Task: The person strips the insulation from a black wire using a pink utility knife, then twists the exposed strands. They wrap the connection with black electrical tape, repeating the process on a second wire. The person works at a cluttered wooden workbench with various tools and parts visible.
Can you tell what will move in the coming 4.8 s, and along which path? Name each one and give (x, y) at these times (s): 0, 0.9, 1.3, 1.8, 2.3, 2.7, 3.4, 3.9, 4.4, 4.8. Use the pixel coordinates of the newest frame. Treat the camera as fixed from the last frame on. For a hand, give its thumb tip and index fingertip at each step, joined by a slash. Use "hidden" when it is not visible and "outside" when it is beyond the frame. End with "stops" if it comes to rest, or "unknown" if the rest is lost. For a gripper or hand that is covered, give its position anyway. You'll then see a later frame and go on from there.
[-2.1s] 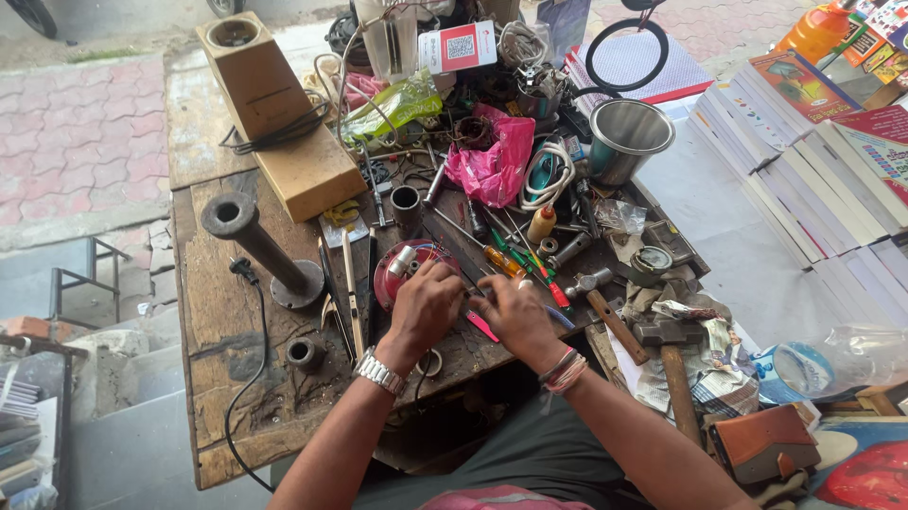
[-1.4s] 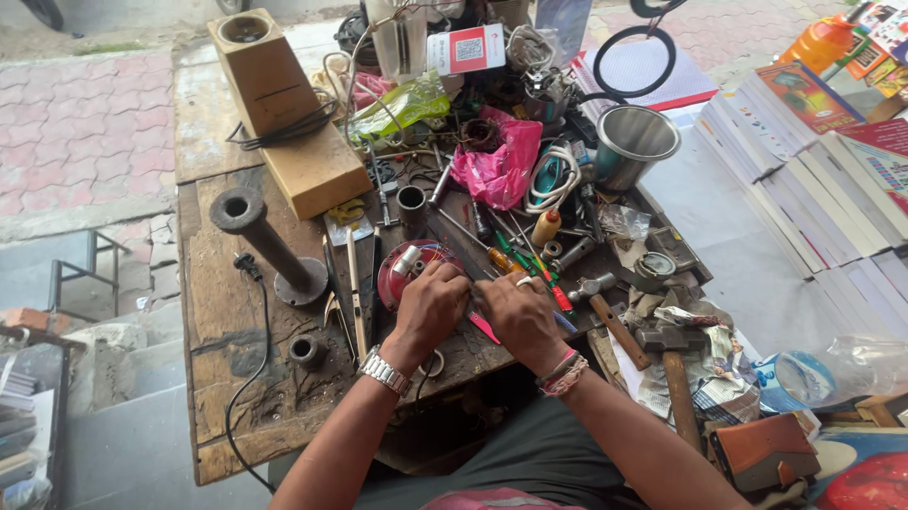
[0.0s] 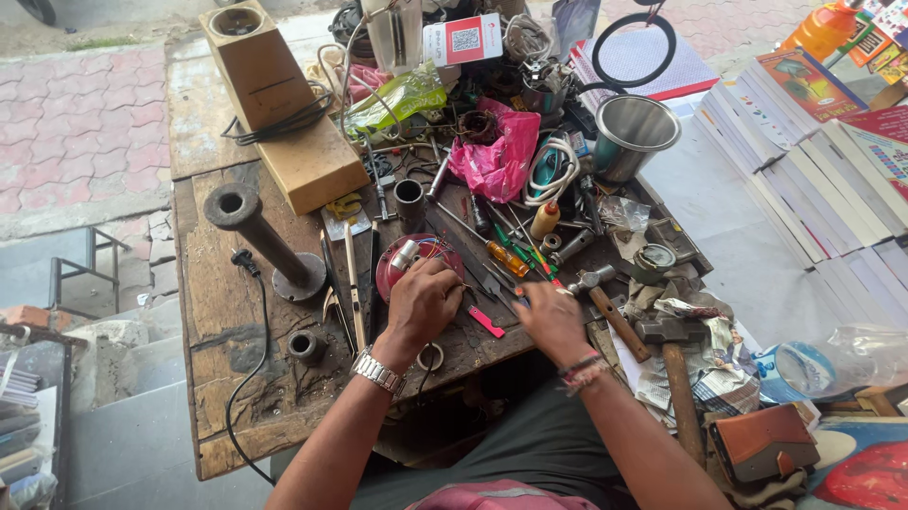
blue-handled long-nose pliers: (519, 296) (540, 309) (530, 300) (527, 298) (526, 302) (536, 347) (528, 300) (551, 305) stops
black power cord with plug: (427, 371) (424, 373) (422, 369) (422, 372) (422, 373) (409, 370) (446, 357) (447, 350) (441, 338) (441, 338)
left hand: (461, 287)/(456, 286) (451, 277)/(448, 273) (456, 278)/(450, 272) (457, 278)/(456, 272) (462, 280)/(458, 274) (465, 287)/(467, 280) (449, 274)/(446, 270) (457, 287)/(460, 287) (463, 291)/(466, 293) (467, 287)/(464, 284)
right hand: (510, 300)/(524, 282) (549, 345)/(555, 328) (567, 331)/(556, 309) (560, 333)/(552, 308) (551, 336)/(553, 315) (564, 349)/(578, 389) (534, 325)/(546, 307) (466, 283)/(461, 273) (474, 287)/(467, 282) (476, 287)/(468, 278)

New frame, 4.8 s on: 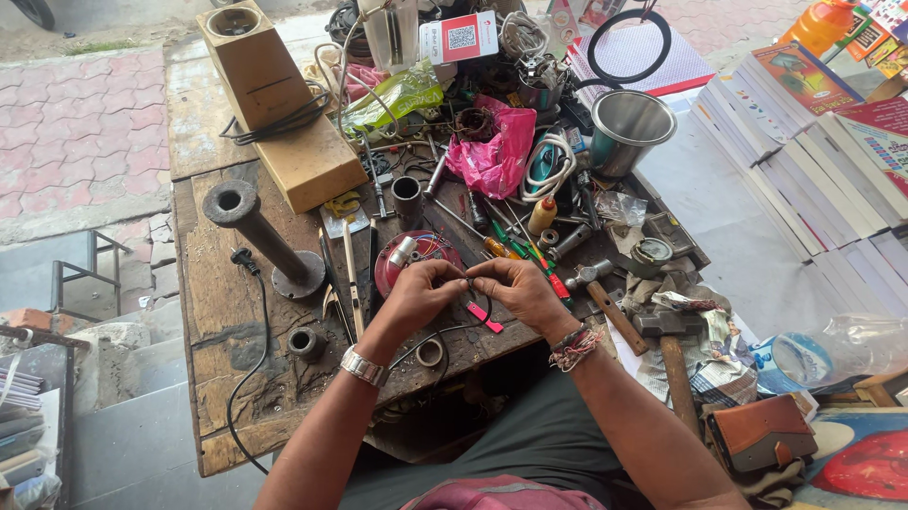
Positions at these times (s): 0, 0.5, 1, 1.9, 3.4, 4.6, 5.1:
black power cord with plug: (441, 334) (444, 333) (439, 335) (467, 334) (471, 328) (481, 297) (481, 297)
roll of black electrical tape: (430, 353) (430, 353) (430, 353) (428, 353) (429, 357) (465, 339) (449, 351)
left hand: (466, 283)/(463, 280) (461, 296)/(462, 293) (459, 295)/(453, 287) (430, 372)/(430, 358) (439, 369)/(433, 370) (468, 365)/(458, 354) (459, 364)/(448, 362)
right hand: (475, 283)/(467, 275) (474, 289)/(466, 279) (472, 284)/(467, 276) (499, 272)/(504, 245) (490, 317)/(482, 296) (479, 324)/(477, 325) (496, 318)/(490, 314)

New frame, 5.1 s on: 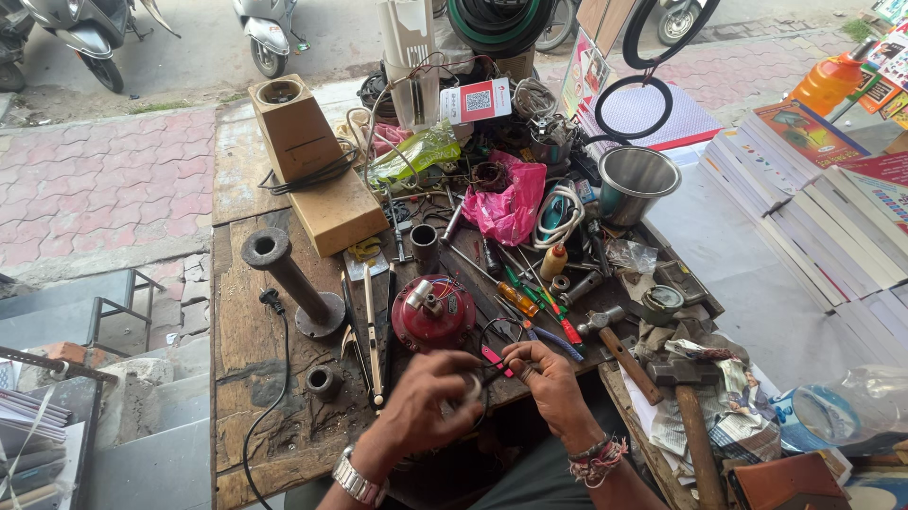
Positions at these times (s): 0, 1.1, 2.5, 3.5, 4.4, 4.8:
black power cord with plug: (484, 340) (484, 340) (484, 340) (480, 374) (471, 369) (468, 377)
roll of black electrical tape: (461, 395) hidden hidden (441, 392) stops
strip of black electrical tape: (494, 373) hidden (526, 322) (495, 325) (500, 300) (493, 307)
left hand: (471, 409)/(459, 406) (483, 388)/(478, 366) (463, 393)/(465, 356) (486, 328)/(489, 314) (480, 333)/(486, 318) (473, 311)/(477, 323)
right hand: (509, 363)/(503, 359) (483, 411)/(489, 354) (513, 349)/(534, 291) (486, 326)/(494, 281) (486, 320)/(495, 278) (482, 322)/(484, 282)

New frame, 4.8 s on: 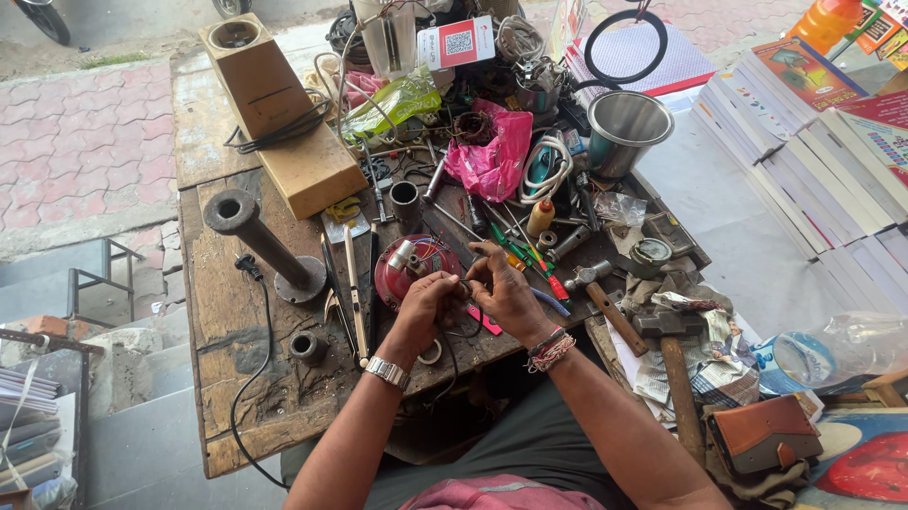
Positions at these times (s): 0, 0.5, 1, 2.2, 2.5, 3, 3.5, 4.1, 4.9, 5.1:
strip of black electrical tape: (480, 265) (500, 246) (493, 255) (487, 273) (476, 289) (475, 291) (479, 293) (473, 291) (473, 282) (469, 283)
left hand: (459, 270)/(464, 282) (459, 269)/(464, 276) (464, 273)/(471, 277) (473, 281)/(479, 286) (469, 277)/(475, 285) (476, 276)/(481, 283) (481, 285)/(478, 286) (472, 276)/(467, 279) (471, 274)/(468, 284) (465, 267)/(465, 282)
right hand: (468, 281)/(469, 240) (483, 292)/(481, 256) (483, 270)/(480, 241) (478, 267)/(499, 242) (476, 288)/(493, 275) (480, 291)/(477, 277) (474, 292)/(472, 294) (477, 291)/(481, 286) (498, 241)/(486, 270) (467, 297)/(474, 275)

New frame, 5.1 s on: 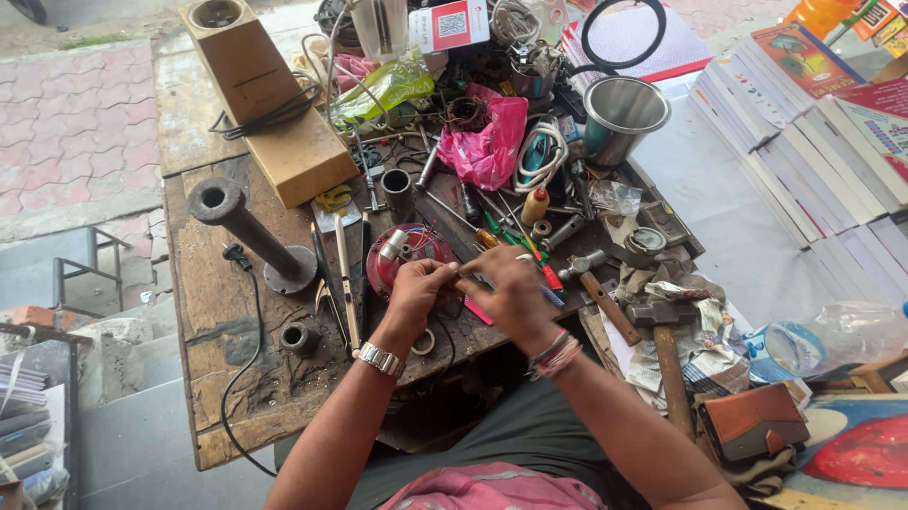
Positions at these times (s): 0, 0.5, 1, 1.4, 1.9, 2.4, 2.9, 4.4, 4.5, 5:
left hand: (459, 257)/(459, 271) (471, 267)/(471, 279) (462, 257)/(461, 271) (464, 264)/(461, 277) (466, 274)/(464, 278) (455, 259)/(460, 268) (462, 281)/(465, 281) (451, 258)/(449, 273) (451, 261)/(453, 278) (457, 278)/(459, 279)
right hand: (461, 286)/(468, 264) (470, 282)/(476, 274) (460, 295)/(471, 272) (464, 275)/(466, 273) (468, 269)/(462, 273) (455, 283)/(452, 259) (449, 283)/(451, 277) (449, 287)/(458, 269) (449, 290)/(453, 273) (467, 265)/(460, 275)

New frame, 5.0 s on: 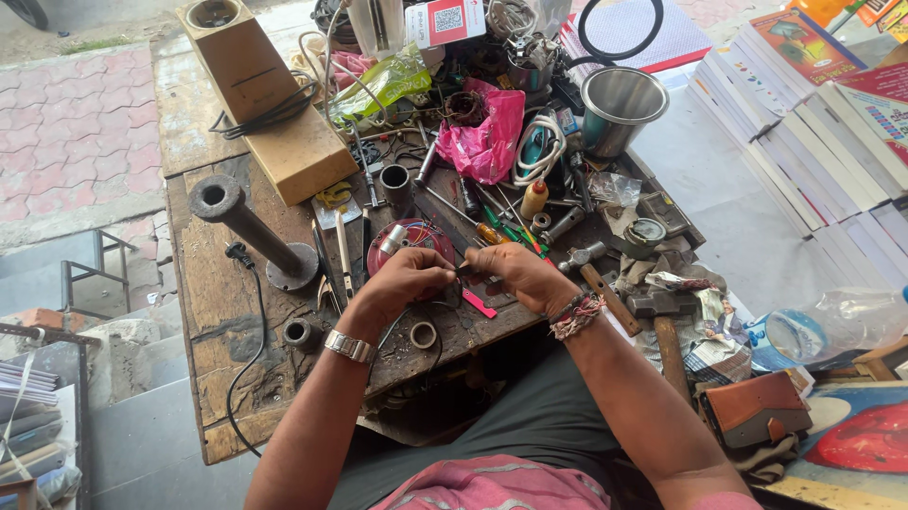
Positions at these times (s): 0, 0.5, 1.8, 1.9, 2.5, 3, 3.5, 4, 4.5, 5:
left hand: (458, 273)/(460, 273) (449, 254)/(451, 259) (455, 253)/(451, 263) (454, 253)/(452, 262) (456, 257)/(457, 263) (465, 267)/(462, 270) stops
right hand: (467, 259)/(461, 269) (450, 278)/(457, 256) (452, 279)/(451, 256) (453, 270)/(452, 255) (467, 263)/(460, 257) (461, 246)/(461, 256) (465, 270)/(465, 257) (464, 275)/(476, 253) (471, 266)/(470, 260) (462, 274)/(469, 252)

